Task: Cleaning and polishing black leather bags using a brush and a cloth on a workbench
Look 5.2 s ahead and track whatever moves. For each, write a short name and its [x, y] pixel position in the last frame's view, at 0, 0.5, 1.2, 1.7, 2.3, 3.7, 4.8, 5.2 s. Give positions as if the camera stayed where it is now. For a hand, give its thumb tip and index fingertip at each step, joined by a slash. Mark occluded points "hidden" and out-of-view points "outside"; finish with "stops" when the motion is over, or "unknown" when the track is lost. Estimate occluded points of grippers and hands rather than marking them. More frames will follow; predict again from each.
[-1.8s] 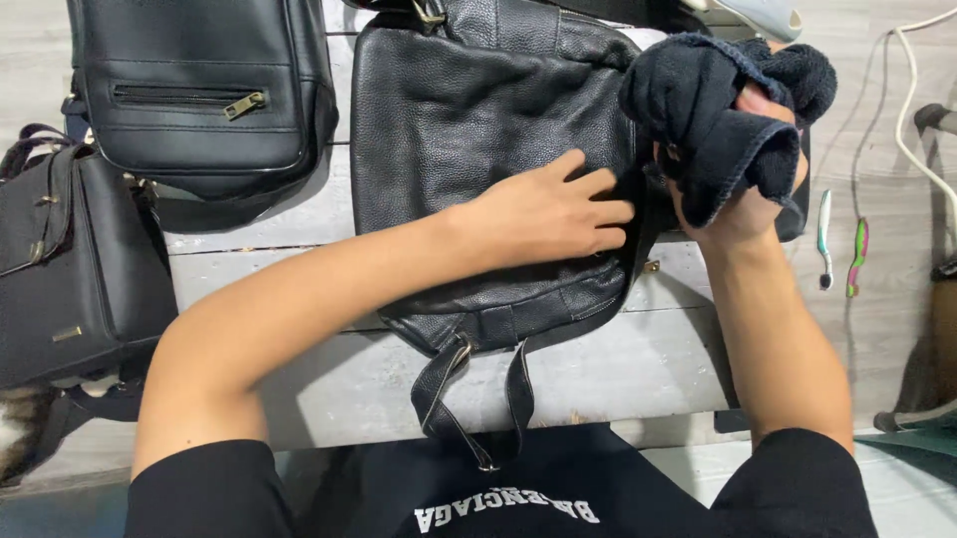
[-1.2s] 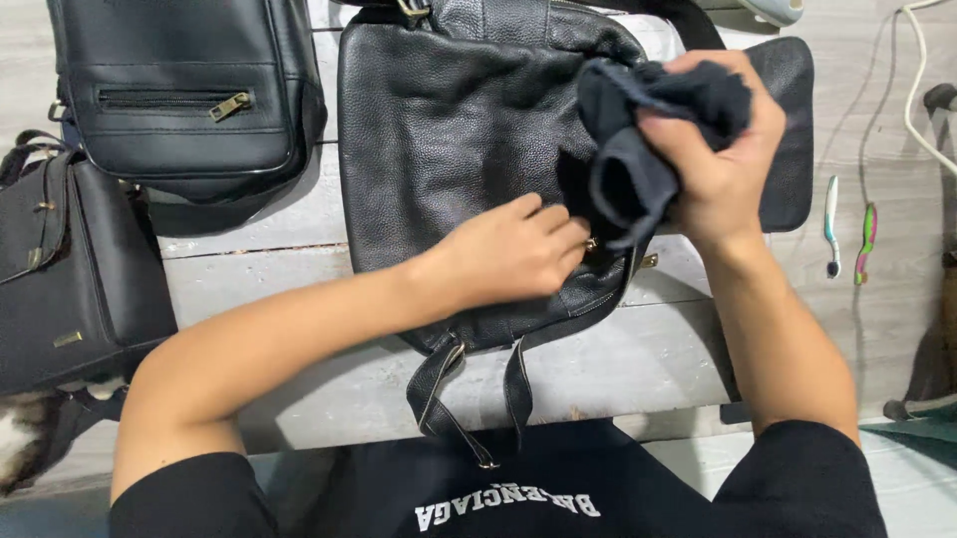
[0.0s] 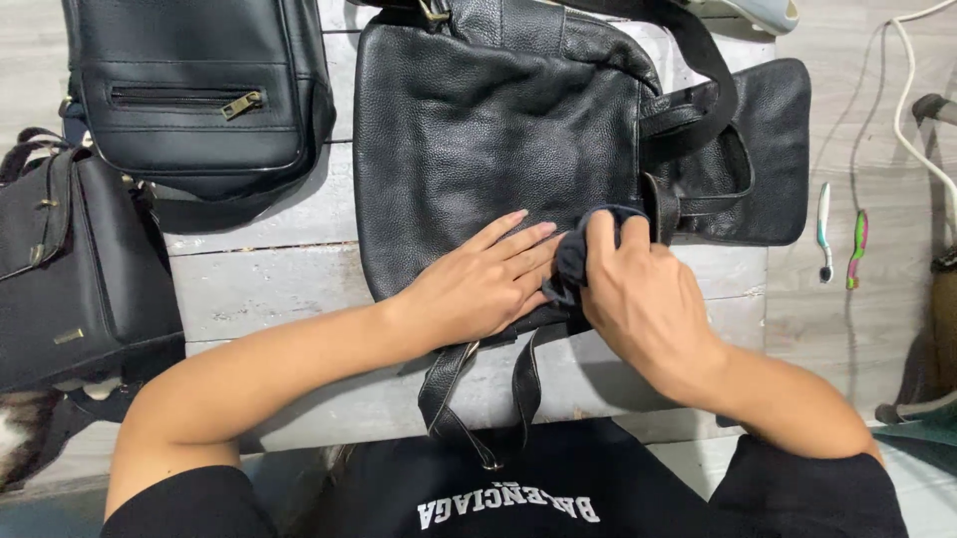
black pebbled leather backpack: [502, 167] [507, 171] [503, 174] [501, 168] [508, 169] [462, 192] [469, 204] [469, 204]
dark navy cloth: [591, 251] [573, 126] [470, 122] [591, 116] [746, 143] [667, 248] [453, 195] [435, 200]
white-handled brush with black bristles: [755, 12] [755, 12] [755, 12] [755, 12] [755, 12] [755, 12] [755, 12] outside
left hand: [552, 298]/[558, 260] [556, 302]/[572, 255] [557, 299]/[571, 255] [553, 300]/[571, 252] [402, 114]/[361, 71] [400, 70]/outside [465, 200]/[465, 128] [417, 236]/[444, 172]
right hand: [606, 275]/[608, 237] [589, 146]/[593, 107] [478, 112]/[470, 94] [606, 154]/[584, 110] [729, 68]/[742, 94] [618, 251]/[669, 219] [663, 67]/[700, 16] [721, 9]/outside

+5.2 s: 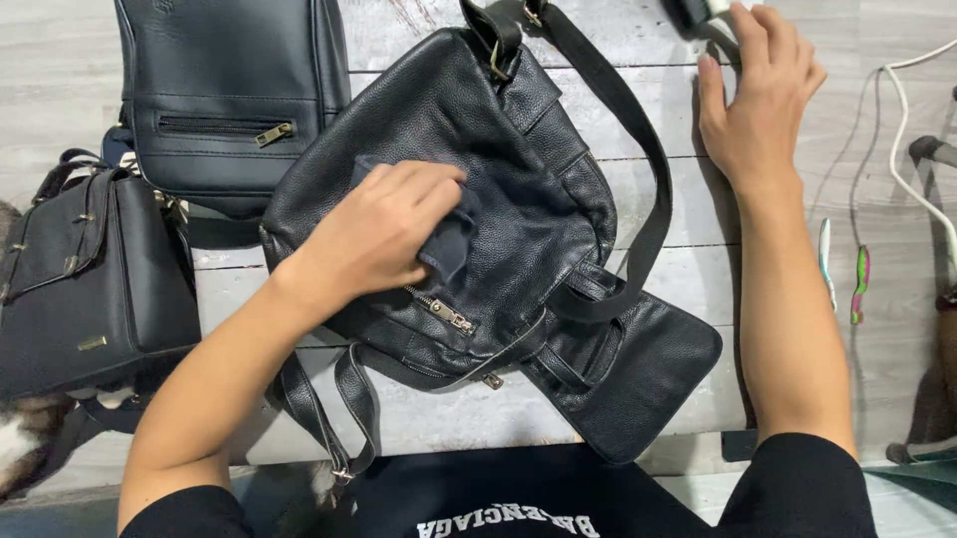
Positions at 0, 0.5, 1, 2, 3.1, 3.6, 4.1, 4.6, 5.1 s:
black pebbled leather backpack: [476, 227] [476, 227] [476, 227] [465, 226] [460, 236] stops
dark navy cloth: [441, 224] [349, 224] [645, 82] [661, 80] stops
white-handled brush with black bristles: [721, 18] [742, 37] [811, 56] [745, 45] [596, 97] [562, 96] [552, 155] [550, 152] [548, 133]
left hand: [424, 257]/[450, 200] [382, 193]/[380, 154] [681, 1]/[661, 7] [521, 28]/[474, 37] [498, 139]/[479, 55] [501, 136]/[488, 63] stops
right hand: [707, 60]/[730, 8] [735, 57]/[780, 1] [794, 60]/[826, 28] [689, 65]/[725, 67] [559, 150]/[594, 144] [583, 127]/[577, 82] [561, 182]/[546, 143] [560, 184]/[545, 137] [564, 168]/[549, 123]

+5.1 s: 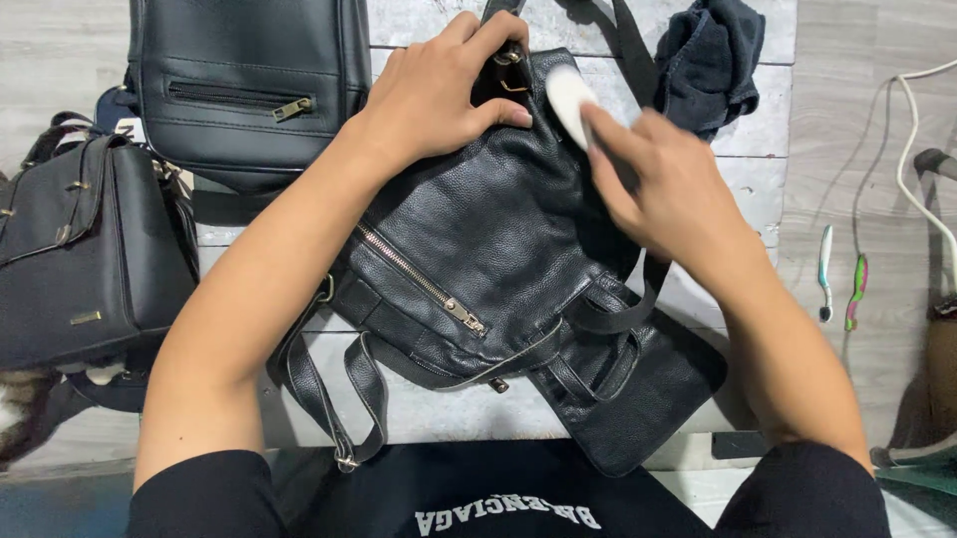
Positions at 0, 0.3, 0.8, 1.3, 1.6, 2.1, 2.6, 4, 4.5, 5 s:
white-handled brush with black bristles: [583, 120] [599, 101] [593, 140] [622, 212] [603, 150] [627, 169] [626, 217] [622, 165] [642, 228] [648, 264]
right hand: [596, 158]/[583, 109] [605, 133]/[595, 89] [604, 172]/[591, 126] [633, 240]/[615, 193] [617, 189]/[609, 142] [639, 207]/[629, 160] [647, 255]/[624, 205] [642, 200]/[621, 154] [669, 263]/[639, 218] [678, 295]/[639, 258]

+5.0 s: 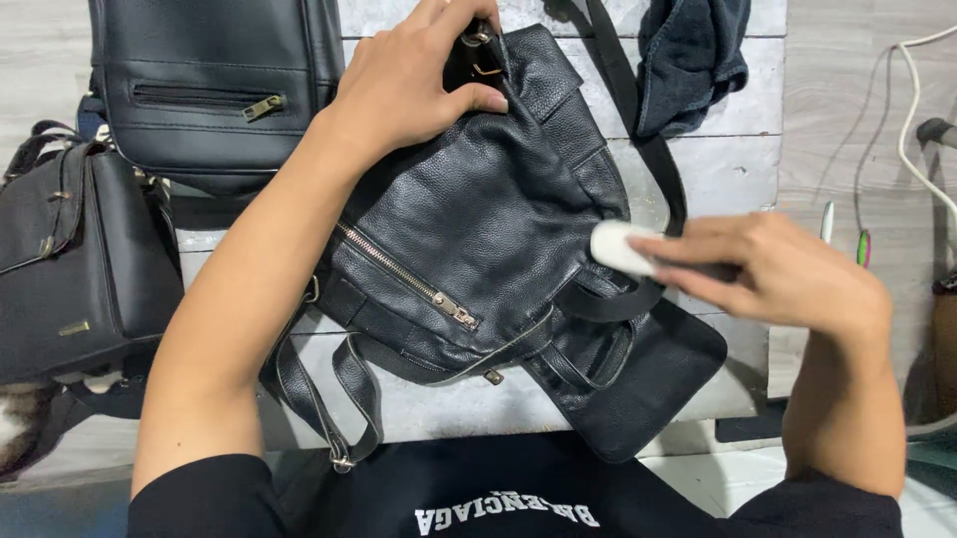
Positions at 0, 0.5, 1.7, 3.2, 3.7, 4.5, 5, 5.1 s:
white-handled brush with black bristles: [636, 253] [636, 268] [577, 55] [561, 98] [599, 174] [639, 202] [636, 218] [632, 201]
right hand: [668, 283]/[627, 246] [671, 298]/[627, 260] [581, 80]/[570, 42] [561, 119]/[551, 76] [608, 202]/[591, 153] [644, 228]/[627, 185] [646, 249]/[629, 202] [638, 237]/[627, 186]

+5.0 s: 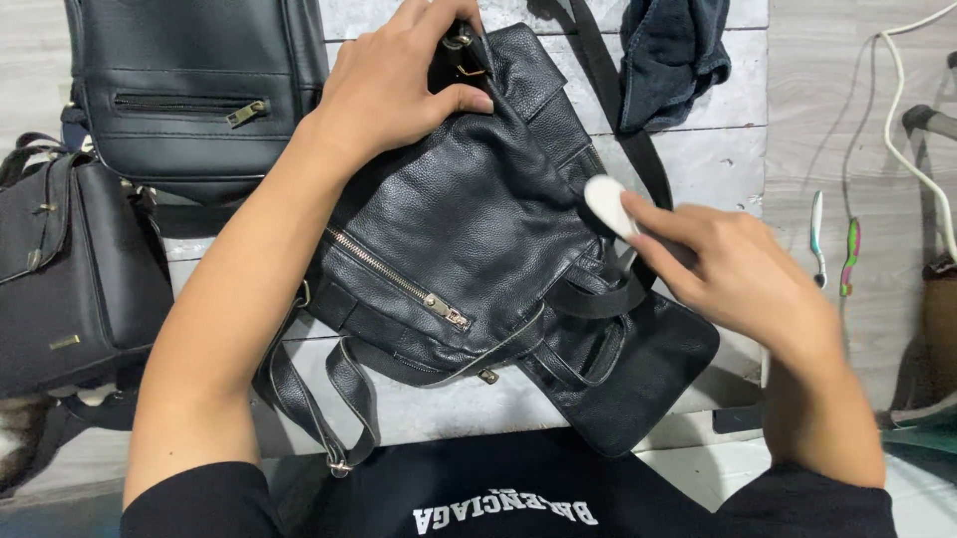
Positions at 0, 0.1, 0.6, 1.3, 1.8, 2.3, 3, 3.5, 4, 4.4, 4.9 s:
dark navy cloth: [673, 60] [673, 60] [673, 60] [673, 60] [673, 60] [673, 60] [588, 28] [554, 155] [508, 43] [571, 170] [587, 165]
white-handled brush with black bristles: [621, 217] [616, 199] [625, 239] [747, 110] [703, 184] [693, 175] stops
right hand: [635, 246]/[618, 199] [628, 233]/[615, 183] [644, 272]/[620, 222] [732, 135]/[762, 87] [711, 190]/[721, 165] [758, 112]/[797, 79] [609, 44]/outside [569, 188]/[547, 136] [528, 59]/[517, 5] [574, 197]/[565, 145] [592, 182]/[581, 137]

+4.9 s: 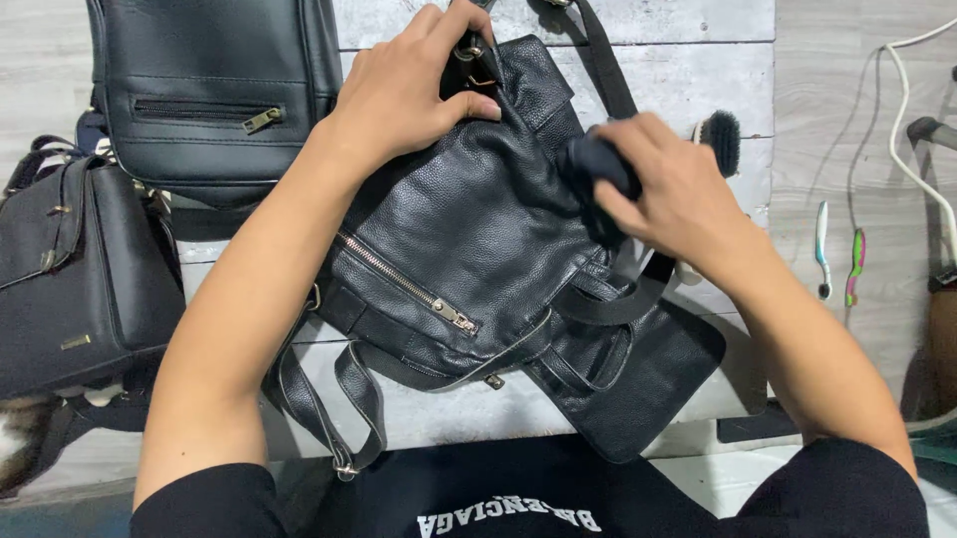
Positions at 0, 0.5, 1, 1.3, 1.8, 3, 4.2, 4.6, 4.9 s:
dark navy cloth: [598, 172] [604, 192] [614, 174] [617, 228] [539, 101] [551, 120] [530, 70] [576, 95] [729, 17]
left hand: [499, 109]/[479, 43] [501, 113]/[482, 46] [497, 111]/[481, 44] [498, 112]/[482, 45] [497, 113]/[480, 44] [500, 114]/[485, 40] [482, 100]/[458, 43] stops
right hand: [600, 189]/[590, 145] [607, 218]/[598, 170] [619, 191]/[610, 147] [620, 240]/[609, 206] [543, 117]/[534, 64] [552, 116]/[543, 72] [525, 68]/[525, 31] [596, 93]/[566, 33] outside

